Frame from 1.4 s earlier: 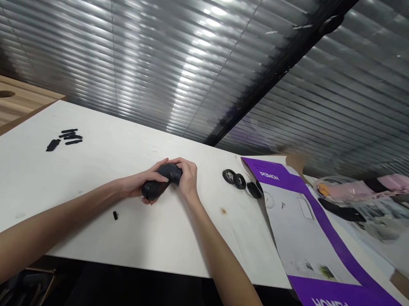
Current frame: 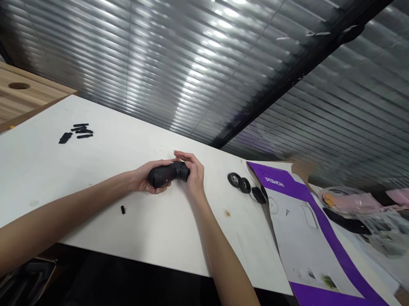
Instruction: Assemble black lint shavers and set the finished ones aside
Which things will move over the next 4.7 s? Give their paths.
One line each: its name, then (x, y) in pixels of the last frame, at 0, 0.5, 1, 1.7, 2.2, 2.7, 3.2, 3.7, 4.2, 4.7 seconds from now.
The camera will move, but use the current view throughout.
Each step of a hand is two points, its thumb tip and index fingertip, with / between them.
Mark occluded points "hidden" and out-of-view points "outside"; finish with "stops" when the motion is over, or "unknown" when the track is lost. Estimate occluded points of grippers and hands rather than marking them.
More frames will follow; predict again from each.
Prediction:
left hand: (172, 160)/(174, 174) (177, 164)/(179, 160) (176, 164)/(178, 159) (177, 164)/(181, 159) (178, 166)/(180, 159) (175, 165)/(181, 161) (175, 167)/(180, 163) (175, 166)/(179, 160) (176, 167)/(180, 162) (172, 166)/(179, 164)
right hand: (186, 162)/(176, 156) (186, 162)/(175, 157) (185, 157)/(176, 156) (192, 160)/(179, 155) (186, 158)/(177, 162) (186, 161)/(177, 166) (184, 164)/(175, 166) (188, 160)/(177, 155) (187, 162)/(181, 166) (185, 164)/(176, 171)

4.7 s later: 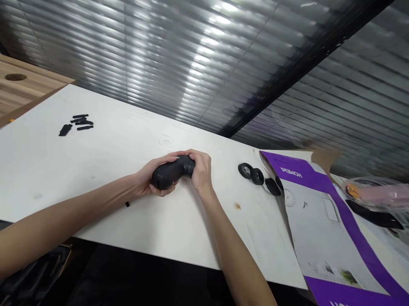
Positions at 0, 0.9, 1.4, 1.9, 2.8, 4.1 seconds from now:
black lint shaver: (172, 173) (168, 171) (169, 164) (173, 167) (172, 161) outside
left hand: (178, 157)/(185, 155) (176, 155)/(177, 173) (175, 151)/(177, 140) (179, 156)/(178, 142) (176, 154)/(175, 137) unknown
right hand: (191, 154)/(182, 162) (187, 155)/(179, 142) (179, 163)/(185, 142) (188, 153)/(192, 151) (191, 144)/(187, 148) outside

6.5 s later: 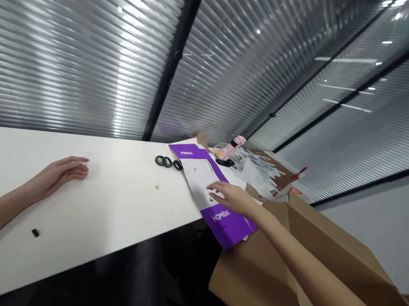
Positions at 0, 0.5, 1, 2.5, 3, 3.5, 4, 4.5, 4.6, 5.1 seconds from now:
black shaver ring cap: (167, 162) (168, 161) (135, 157) (80, 165) (83, 162) (83, 162) (84, 163) (93, 159) (94, 160) (89, 163)
right hand: (214, 193)/(211, 190) (168, 165)/(168, 162) (137, 163)/(140, 154) (83, 180)/(79, 161) (86, 175)/(83, 155) (86, 176)/(83, 154) (86, 175)/(84, 158) (94, 160)/(93, 159) (96, 158)/(96, 162) (92, 160)/(97, 170)

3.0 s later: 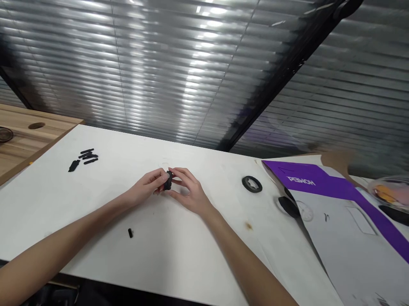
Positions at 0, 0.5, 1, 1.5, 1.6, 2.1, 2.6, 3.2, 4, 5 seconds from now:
black shaver ring cap: (168, 180) (168, 180) (168, 181) (175, 176) (176, 178) (172, 181) (171, 180) (170, 179) (174, 180) (180, 176)
left hand: (168, 174)/(161, 186) (168, 174)/(162, 184) (169, 176)/(161, 185) (171, 184)/(165, 190) (171, 188)/(167, 190) (170, 191)/(163, 196) stops
right hand: (166, 191)/(165, 168) (166, 191)/(165, 167) (166, 190)/(164, 170) (175, 177)/(171, 172) (176, 174)/(173, 175) (173, 176)/(174, 185) (172, 178)/(169, 181) (172, 182)/(166, 176) (171, 175)/(169, 181) (180, 173)/(175, 171)

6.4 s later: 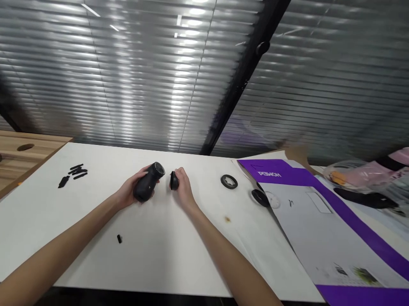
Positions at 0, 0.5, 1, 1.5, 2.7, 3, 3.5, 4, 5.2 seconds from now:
black lint shaver: (148, 182) (154, 196) (155, 196) (159, 201) (157, 203) (158, 201) (156, 205) stops
black shaver ring cap: (174, 180) (171, 186) (172, 185) (174, 188) (174, 191) (177, 188) (173, 192) (168, 196) (171, 193)
left hand: (148, 171)/(156, 165) (158, 184)/(163, 174) (160, 186)/(166, 176) (161, 186)/(168, 179) (163, 190)/(169, 182) (163, 189)/(169, 181) (163, 191)/(169, 183) (160, 185)/(165, 179) (160, 184)/(164, 175)
right hand: (173, 167)/(176, 179) (170, 173)/(176, 183) (169, 174)/(178, 183) (171, 175)/(164, 181) (170, 178)/(163, 175) (172, 176)/(168, 173) (169, 181)/(161, 185) (167, 186)/(162, 190) (168, 181)/(159, 174)

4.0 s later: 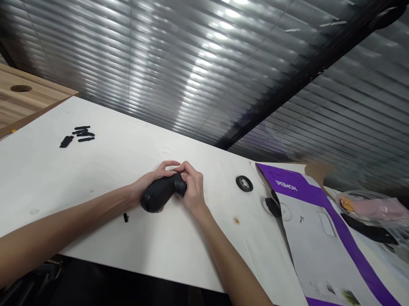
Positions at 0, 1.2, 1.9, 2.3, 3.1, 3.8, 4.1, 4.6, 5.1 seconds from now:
black lint shaver: (161, 191) (163, 189) (159, 188) (158, 188) (157, 183) (167, 194) (167, 193) (166, 192) (164, 190)
left hand: (175, 171)/(177, 164) (175, 171)/(178, 160) (173, 169)/(177, 159) (174, 169)/(179, 160) (175, 165)/(179, 175) unknown
right hand: (182, 174)/(176, 177) (185, 169)/(176, 159) (180, 172)/(167, 174) (179, 175)/(167, 174) (177, 172)/(167, 163) (175, 165)/(170, 172) (178, 167)/(171, 173) (179, 169)/(170, 175) (179, 167)/(174, 175)

